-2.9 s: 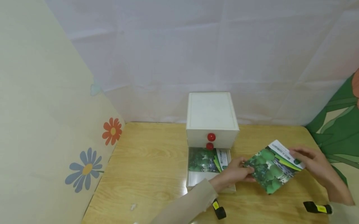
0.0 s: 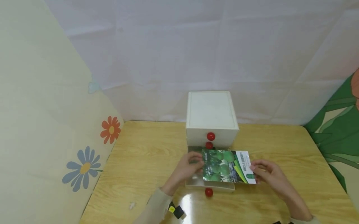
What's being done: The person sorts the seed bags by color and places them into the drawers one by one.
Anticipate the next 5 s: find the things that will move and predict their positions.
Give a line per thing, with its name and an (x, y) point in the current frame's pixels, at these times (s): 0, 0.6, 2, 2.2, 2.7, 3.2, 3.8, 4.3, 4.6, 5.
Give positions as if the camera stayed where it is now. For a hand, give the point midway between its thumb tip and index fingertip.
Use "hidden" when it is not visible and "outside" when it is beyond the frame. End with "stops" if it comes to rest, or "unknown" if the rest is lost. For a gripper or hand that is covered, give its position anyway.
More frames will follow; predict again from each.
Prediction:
green seed bag: (228, 166) (218, 167) (210, 169) (210, 168) (210, 166) (210, 174) (214, 172) stops
left hand: (205, 162) (196, 163) (189, 170) (188, 170) (189, 170) (188, 169) (183, 148) (183, 132) (189, 126) (190, 126)
right hand: (253, 167) (242, 170) (233, 174) (233, 175) (232, 175) (233, 176) (228, 191) (220, 199) (216, 200) (211, 198)

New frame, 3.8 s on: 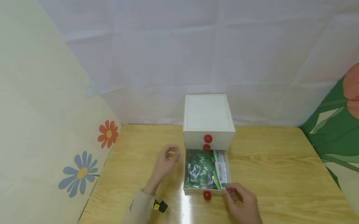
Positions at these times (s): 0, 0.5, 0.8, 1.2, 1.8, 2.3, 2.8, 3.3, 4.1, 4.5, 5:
white drawer with red knob: (208, 180) (208, 180) (208, 180) (208, 180) (208, 179) (208, 178) (209, 175) (209, 172) (208, 169) (208, 166) (208, 164)
left hand: (181, 151) (181, 135) (186, 129) stops
right hand: (226, 193) (219, 201) (214, 202) (209, 200) (210, 198) (210, 197) (213, 193) (212, 188) (210, 182) (210, 179) (210, 175)

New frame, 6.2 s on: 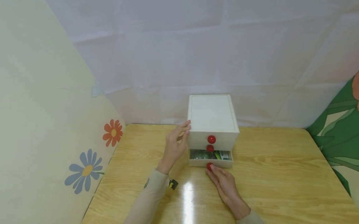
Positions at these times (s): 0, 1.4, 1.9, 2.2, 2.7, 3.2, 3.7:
white drawer with red knob: (211, 160) (210, 155) stops
right hand: (213, 168) (213, 161) (213, 159) stops

